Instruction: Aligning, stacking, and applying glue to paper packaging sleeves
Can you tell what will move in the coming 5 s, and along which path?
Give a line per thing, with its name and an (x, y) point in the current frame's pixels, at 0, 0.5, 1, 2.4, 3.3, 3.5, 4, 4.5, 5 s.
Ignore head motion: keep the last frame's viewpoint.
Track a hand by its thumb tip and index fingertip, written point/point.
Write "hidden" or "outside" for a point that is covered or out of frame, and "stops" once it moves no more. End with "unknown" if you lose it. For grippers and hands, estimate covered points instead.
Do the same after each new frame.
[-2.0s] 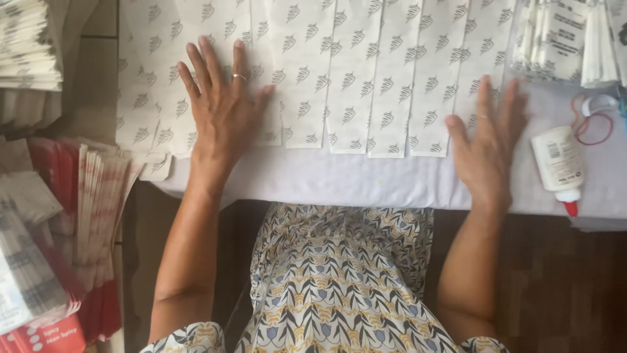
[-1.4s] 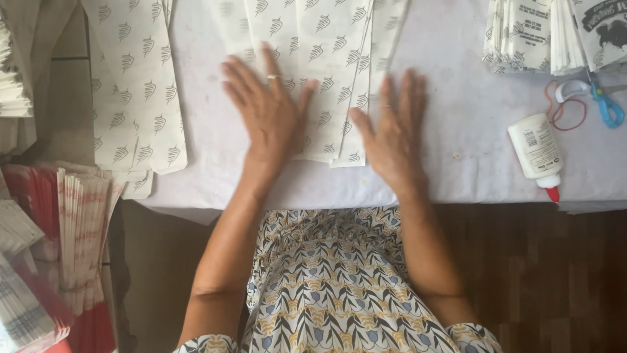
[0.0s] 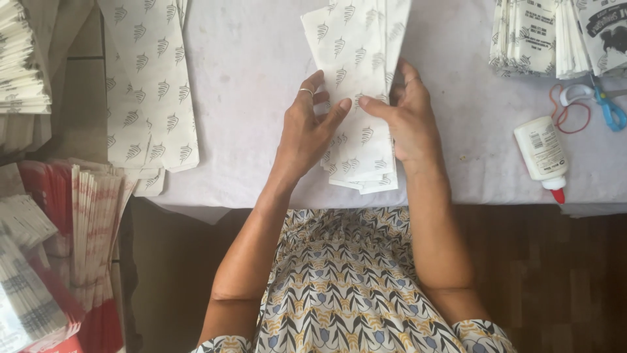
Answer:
stack of patterned paper sleeves: (361, 93) (332, 80) (352, 96) (365, 97) (372, 98) (377, 128) (383, 122) (386, 122) (383, 127)
left hand: (347, 100)/(317, 75) (332, 96)/(322, 80) (330, 99)/(303, 69) (344, 106)/(317, 82) (359, 117)/(337, 86) (295, 114)/(247, 61) (335, 130)/(317, 83) (342, 136)/(324, 88) (340, 131)/(325, 91)
right hand: (359, 100)/(384, 53) (392, 127)/(392, 73) (443, 105)/(456, 92) (469, 108)/(485, 109) (431, 138)/(488, 99) (442, 142)/(472, 119) (472, 147)/(505, 116) (485, 138)/(486, 119) (474, 140)/(480, 134)

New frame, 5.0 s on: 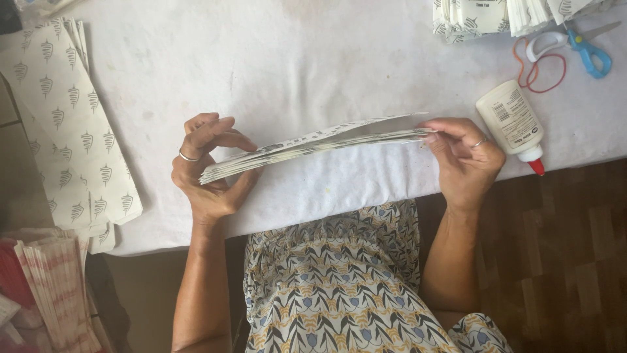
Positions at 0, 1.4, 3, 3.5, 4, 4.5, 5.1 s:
stack of patterned paper sleeves: (315, 141) (315, 156) hidden hidden hidden hidden hidden
white patterned paper sleeve: (78, 120) (78, 120) (78, 120) (104, 117) (275, 80) (328, 92) (335, 106)
white patterned paper sleeve: hidden hidden hidden hidden (156, 96) (200, 116) (222, 130)
white patterned paper sleeve: hidden hidden hidden hidden (139, 120) (195, 124) (195, 124)
left hand: (265, 160)/(233, 124) (265, 162)/(227, 123) (148, 97)/(150, 118) (99, 139)/(62, 104) (256, 93)/(189, 76) (286, 131)/(257, 107) (348, 209)/(345, 192)
right hand: (425, 130)/(430, 123) (419, 150)/(421, 147) unknown

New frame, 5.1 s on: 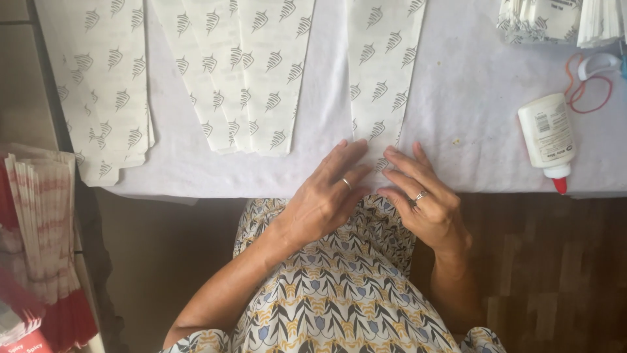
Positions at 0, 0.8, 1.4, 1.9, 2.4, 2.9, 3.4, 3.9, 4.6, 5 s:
white patterned paper sleeve: (382, 78) (379, 92) (358, 53) (388, 66) (461, 62) (458, 72) (458, 72) (458, 72) (462, 64) (463, 61)
white patterned paper sleeve: (274, 74) (274, 74) (274, 74) (274, 74) (348, 43) (389, 69) (388, 73) (387, 76) (404, 57) (402, 64)
white patterned paper sleeve: (225, 74) (225, 74) (225, 74) (225, 74) (225, 74) (225, 74) (225, 74) (225, 74) (225, 74) (231, 49)
left hand: (366, 190)/(368, 171) (375, 181)/(369, 174) (279, 154)/(309, 118) (322, 170)/(364, 137) (340, 140)/(370, 109) (367, 161)/(378, 145) (369, 157)/(370, 154) (369, 150)/(374, 141) (388, 138)/(407, 118) (264, 117)/(290, 80)
right hand: (376, 190)/(381, 171) (383, 180)/(389, 179) (390, 172)/(385, 157) (385, 168)/(386, 147) (448, 142)/(449, 123) (393, 161)/(393, 146) (390, 157)/(393, 156) (393, 152)/(395, 150) (442, 139)/(449, 120) (448, 140)/(457, 123)

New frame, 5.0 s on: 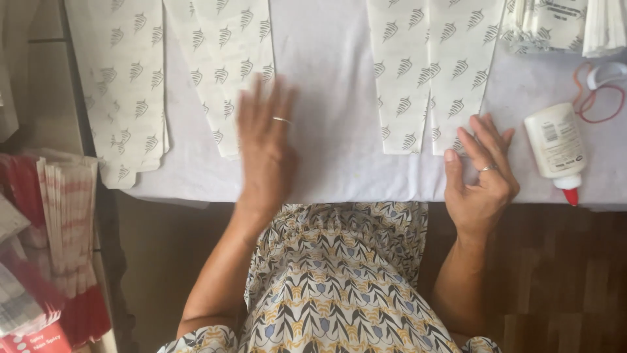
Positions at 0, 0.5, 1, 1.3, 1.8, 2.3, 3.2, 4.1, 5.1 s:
white patterned paper sleeve: (240, 61) (349, 61) (345, 68) (338, 70) (346, 73) (347, 75) (350, 72) (355, 69) (355, 69)
white patterned paper sleeve: (196, 71) (305, 62) (298, 54) (269, 66) (275, 74) (275, 74) (275, 74) (299, 64) (293, 71)
left hand: (270, 124)/(295, 90) (353, 120)/(376, 89) (317, 114)/(316, 79) (274, 108)/(263, 74) (333, 155)/(348, 138) (341, 149)/(340, 144) (332, 144)/(359, 128) (294, 124)/(312, 100) (300, 146)/(295, 144)
right hand: (449, 148)/(458, 131) (402, 154)/(399, 139) (347, 159)/(346, 132) (347, 156)/(347, 132) (369, 155)/(370, 128) (357, 149)/(360, 146) (399, 154)/(399, 137) (350, 149)/(350, 130) (310, 144)/(317, 145)

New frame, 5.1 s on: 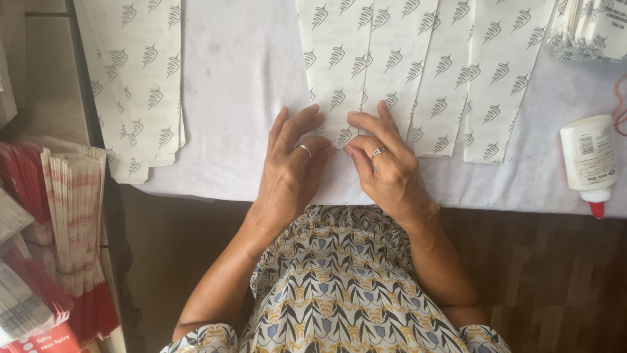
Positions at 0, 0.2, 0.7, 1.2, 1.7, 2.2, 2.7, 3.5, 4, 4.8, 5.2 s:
white patterned paper sleeve: (152, 74) (152, 74) (152, 74) (298, 42) (286, 61) (284, 66) (288, 66) (286, 58) stops
white patterned paper sleeve: hidden hidden hidden (135, 87) (135, 87) (135, 87) (135, 87) (201, 63) (202, 77) (200, 75) (196, 76)
left hand: (330, 147)/(325, 144) (331, 145)/(326, 138) (216, 116)/(224, 95) (283, 116)/(295, 77) (285, 120)/(281, 91) (277, 154)/(277, 139) (285, 142)/(274, 134) (233, 130)/(233, 96) (229, 144)/(223, 114) (231, 135)/(227, 133) (227, 132)/(223, 128)
right hand: (342, 145)/(349, 147) (342, 142)/(350, 144) (353, 141)/(339, 133) (347, 147)/(328, 131) (350, 147)/(330, 135) (295, 152)/(296, 146) (295, 141)/(301, 143) (298, 145)/(293, 131) (295, 146)/(286, 128) (244, 135)/(249, 136) (247, 135)/(250, 135)

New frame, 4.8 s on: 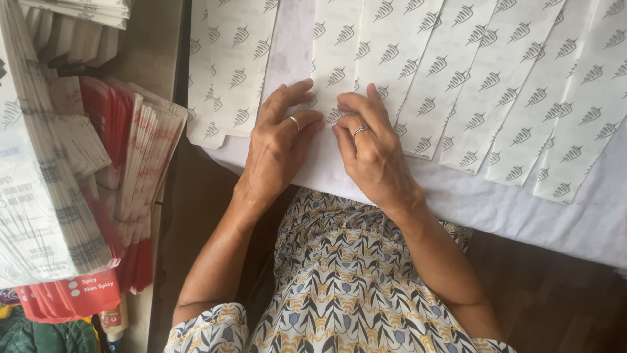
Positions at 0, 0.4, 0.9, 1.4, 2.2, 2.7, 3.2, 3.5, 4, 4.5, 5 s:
white patterned paper sleeve: (241, 61) (241, 61) (279, 38) (288, 47) (291, 51) (295, 48) (296, 33) stops
white patterned paper sleeve: (201, 73) (201, 73) (201, 73) (201, 73) (201, 73) (201, 73) (213, 31) (234, 17) (223, 43) stops
left hand: (320, 120)/(316, 118) (315, 116)/(314, 112) (293, 102)/(287, 74) (279, 98)/(276, 76) (274, 116)/(277, 109) (276, 105)/(274, 102) (213, 96)/(232, 74) (255, 66)/(259, 41) (226, 102)/(235, 89) (229, 112)/(228, 91) (224, 97)/(221, 98)
right hand: (332, 123)/(338, 125) (335, 124)/(340, 124) (338, 123)/(335, 118) (339, 125)/(331, 118) (288, 121)/(291, 117) (285, 112)/(294, 107) (295, 117)/(286, 98) (292, 117)/(285, 99) (277, 111)/(268, 97) (238, 111)/(242, 105) (239, 103)/(246, 106)

